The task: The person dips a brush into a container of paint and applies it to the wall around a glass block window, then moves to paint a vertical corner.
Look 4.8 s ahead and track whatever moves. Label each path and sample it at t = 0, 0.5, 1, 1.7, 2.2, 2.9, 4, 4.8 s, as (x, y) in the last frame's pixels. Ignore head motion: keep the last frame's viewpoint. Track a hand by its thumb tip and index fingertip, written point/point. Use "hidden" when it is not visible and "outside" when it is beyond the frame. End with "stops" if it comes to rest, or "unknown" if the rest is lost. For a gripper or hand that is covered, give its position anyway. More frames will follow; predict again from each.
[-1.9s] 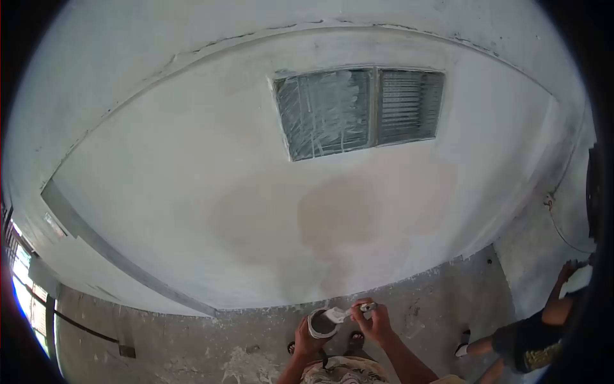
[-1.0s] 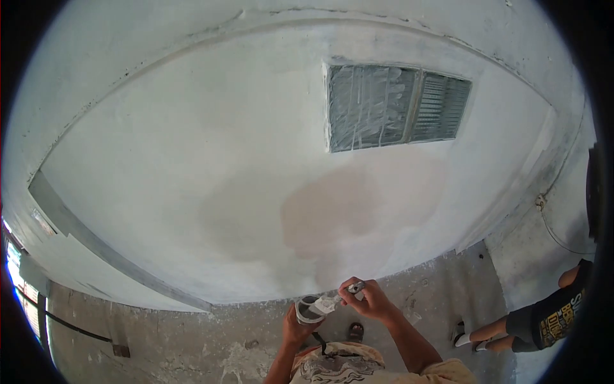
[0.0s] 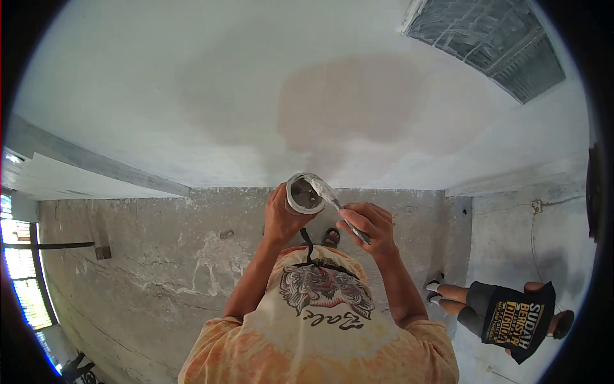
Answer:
small white paint container: (305, 194) (306, 197) (308, 204) (293, 213) (294, 216) (284, 212) (298, 218) (294, 219)
flat paintbrush: (337, 204) (340, 208) (497, 118) hidden hidden hidden hidden hidden
left hand: (321, 209)/(305, 184) (318, 210)/(304, 188) (320, 220)/(308, 194) (307, 225)/(293, 202) (308, 231)/(294, 207) (300, 225)/(283, 201) (314, 231)/(298, 207) (308, 233)/(294, 209)
right hand: (334, 224)/(342, 212) (345, 219)/(350, 210) (527, 157)/(523, 141) unknown

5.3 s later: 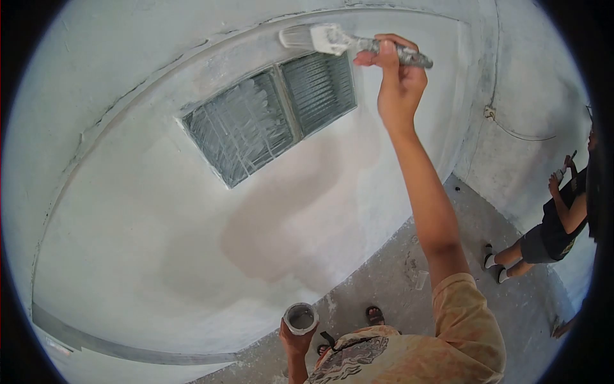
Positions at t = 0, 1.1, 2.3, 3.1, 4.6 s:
small white paint container: (301, 319) (303, 319) (297, 326) (293, 328) (293, 330)
flat paintbrush: (357, 44) (407, 42) (380, 40) (390, 41) (195, 152)
left hand: (317, 322)/(296, 311) (321, 322)/(300, 312) (314, 328)/(292, 320) (310, 332)/(289, 322) (309, 334)/(288, 324)
right hand: (381, 43)/(376, 37) (427, 42)/(419, 41) (387, 48)/(389, 41) (395, 51)/(395, 44) (207, 164)/(190, 158)

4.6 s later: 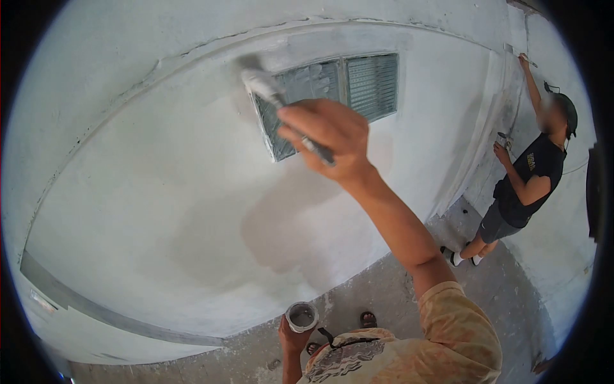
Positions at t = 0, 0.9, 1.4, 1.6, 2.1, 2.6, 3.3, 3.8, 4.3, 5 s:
flat paintbrush: (283, 108) (260, 115) (381, 73) (348, 86) (352, 77) (399, 80) (324, 76) (278, 146) (274, 175) (338, 248)
left hand: (316, 322)/(297, 310) (317, 321)/(297, 309) (306, 326)/(287, 318) (305, 321)/(285, 312) (316, 319)/(297, 306) (323, 316)/(302, 304) (313, 328)/(293, 321) (318, 320)/(299, 308) (319, 328)/(302, 316) (315, 326)/(297, 313)
right hand: (288, 122)/(283, 110) (260, 146)/(259, 131) (389, 84)/(391, 73) (351, 104)/(354, 90) (372, 84)/(368, 76) (406, 93)/(406, 82) (346, 82)/(341, 72) (283, 183)/(281, 165) (277, 207)/(273, 188) (346, 249)/(343, 247)

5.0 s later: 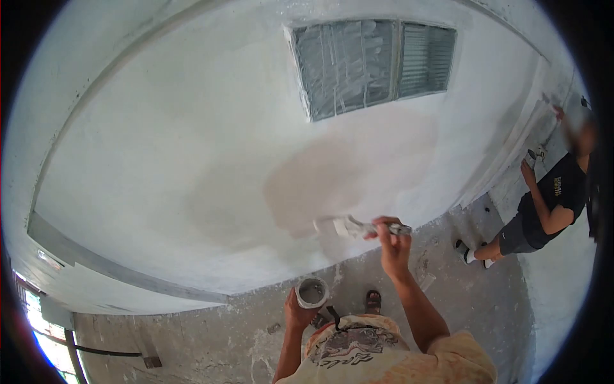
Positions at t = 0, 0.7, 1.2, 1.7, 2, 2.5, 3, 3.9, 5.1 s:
small white paint container: (312, 293) (338, 274) (339, 279) (331, 284) (336, 281) (340, 283) (338, 284) (336, 283) hidden
flat paintbrush: (366, 228) (369, 263) (349, 274) (353, 267) (360, 267) (369, 270) (366, 268) (367, 265) (362, 270)
left hand: (324, 303)/(308, 287) (347, 285)/(331, 265) (347, 292)/(331, 272) (346, 292)/(328, 273) (350, 287)/(333, 269) (354, 291)/(339, 271) (350, 292)/(335, 273) (349, 292)/(334, 273) unknown
right hand: (375, 231)/(371, 227) (383, 249)/(383, 252) (349, 267)/(349, 268) (353, 263)/(352, 263) (366, 260)/(363, 263) (377, 260)/(374, 264) (373, 259)/(371, 262) (377, 257)/(374, 261) (372, 257)/(369, 264)

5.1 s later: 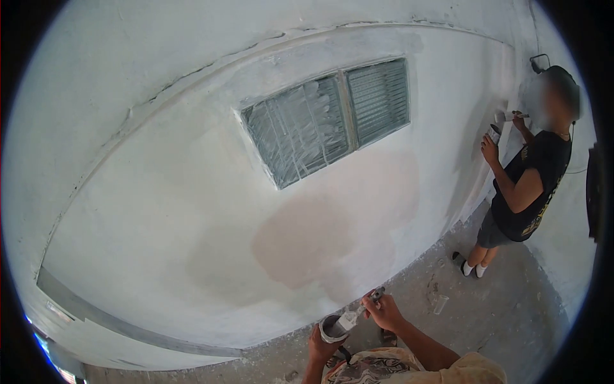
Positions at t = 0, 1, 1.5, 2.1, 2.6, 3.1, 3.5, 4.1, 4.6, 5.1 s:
small white paint container: hidden (335, 328) (336, 327) (338, 328) (345, 326) (350, 322) (357, 320) (317, 350) outside outside
flat paintbrush: (357, 313) (357, 312) (359, 310) (364, 309) (373, 304) (376, 298) (382, 296) (327, 330) (252, 373) (200, 368)
right hand: (364, 300)/(363, 306) (364, 301)/(364, 304) (368, 299)/(366, 304) (374, 296)/(371, 302) (381, 291)/(379, 297) (384, 287)/(383, 290) (389, 285)/(387, 287) (327, 323)/(330, 323) (249, 366)/(251, 364) (199, 359)/(202, 359)

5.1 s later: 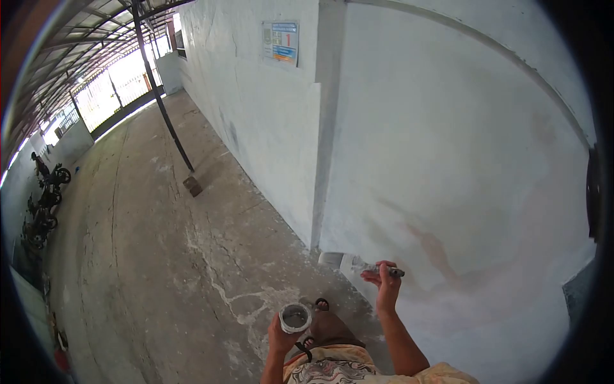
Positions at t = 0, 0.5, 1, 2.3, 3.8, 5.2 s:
small white paint container: (296, 318) (263, 262) (245, 212) (249, 198) (272, 202) (268, 207)
flat paintbrush: (364, 266) (372, 148) (368, 80) (358, 78) (336, 146) (331, 153)
left hand: (306, 326)/(291, 312) (277, 270)/(263, 256) (258, 221)/(246, 207) (260, 208)/(250, 194) (280, 212)/(274, 196) (277, 218)/(271, 202)
right hand: (383, 265)/(378, 264) (386, 156)/(385, 152) (376, 91)/(379, 84) (361, 95)/(365, 87) (334, 159)/(336, 149) (329, 162)/(332, 156)

